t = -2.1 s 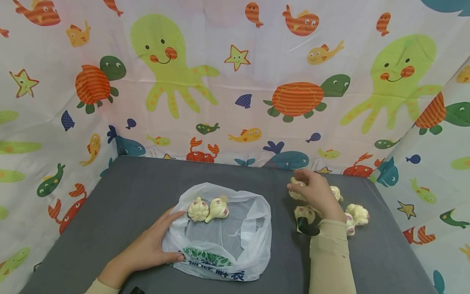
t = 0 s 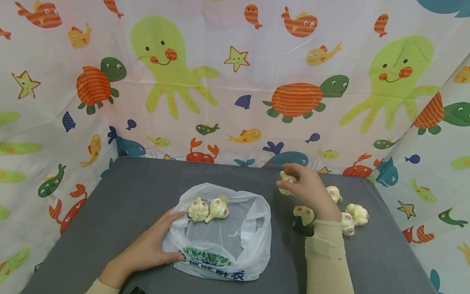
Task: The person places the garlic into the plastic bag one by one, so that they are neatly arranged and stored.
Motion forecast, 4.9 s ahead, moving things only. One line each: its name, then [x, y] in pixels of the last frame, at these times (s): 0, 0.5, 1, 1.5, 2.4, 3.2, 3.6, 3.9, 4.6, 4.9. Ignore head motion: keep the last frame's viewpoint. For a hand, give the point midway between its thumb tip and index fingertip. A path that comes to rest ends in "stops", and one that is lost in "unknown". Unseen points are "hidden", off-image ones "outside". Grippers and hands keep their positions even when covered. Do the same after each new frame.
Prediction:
white garlic bulb: [287, 185] [283, 185] [278, 185] [273, 186] [258, 188] [248, 193] [242, 198] [239, 201] [232, 205] [230, 205]
right hand: [281, 174] [277, 175] [271, 175] [265, 177] [250, 184] [239, 189] [234, 193] [230, 196] [224, 200] [223, 202]

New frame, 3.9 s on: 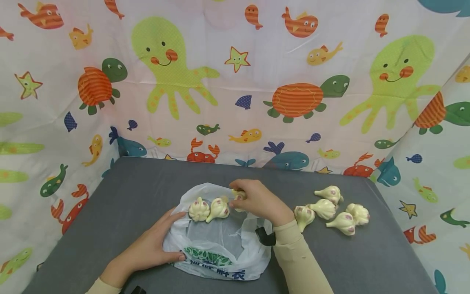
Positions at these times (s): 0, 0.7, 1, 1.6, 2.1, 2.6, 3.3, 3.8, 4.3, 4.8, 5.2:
white garlic bulb: [239, 201] [233, 205] [230, 205] [228, 206] [229, 206] [228, 206] [229, 206] [230, 206] [234, 208] stops
right hand: [231, 196] [225, 200] [223, 202] [222, 203] [221, 202] [221, 202] [221, 202] [223, 200] [228, 195] [241, 186] [247, 182]

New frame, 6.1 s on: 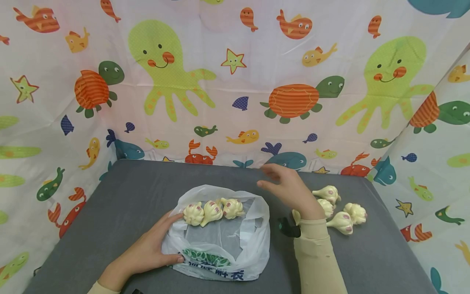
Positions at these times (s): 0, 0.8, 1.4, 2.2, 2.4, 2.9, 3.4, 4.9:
right hand: [260, 176] [277, 171] [287, 170] [296, 169] [300, 169] [303, 169] [309, 171] [318, 179]

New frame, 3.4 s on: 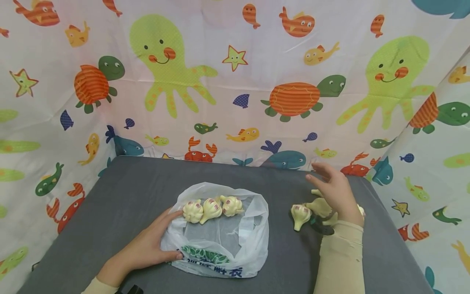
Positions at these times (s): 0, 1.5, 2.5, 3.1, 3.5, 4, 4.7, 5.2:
white garlic bulb: [320, 194] [320, 194] [328, 189] [325, 189] [323, 188] [323, 186] [322, 181] [321, 176]
right hand: [309, 170] [318, 178] [320, 184] [318, 186] [317, 186] [316, 183] [315, 178] [314, 174]

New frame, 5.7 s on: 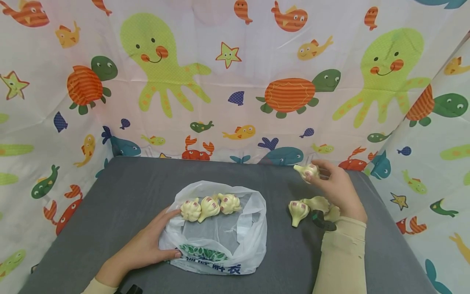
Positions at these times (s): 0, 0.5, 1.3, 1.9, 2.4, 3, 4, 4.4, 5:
white garlic bulb: [309, 172] [303, 171] [301, 171] [295, 172] [288, 174] [278, 179] [267, 184] [262, 187] [254, 192]
right hand: [309, 169] [304, 167] [301, 168] [295, 169] [289, 171] [279, 175] [267, 182] [262, 185] [253, 190]

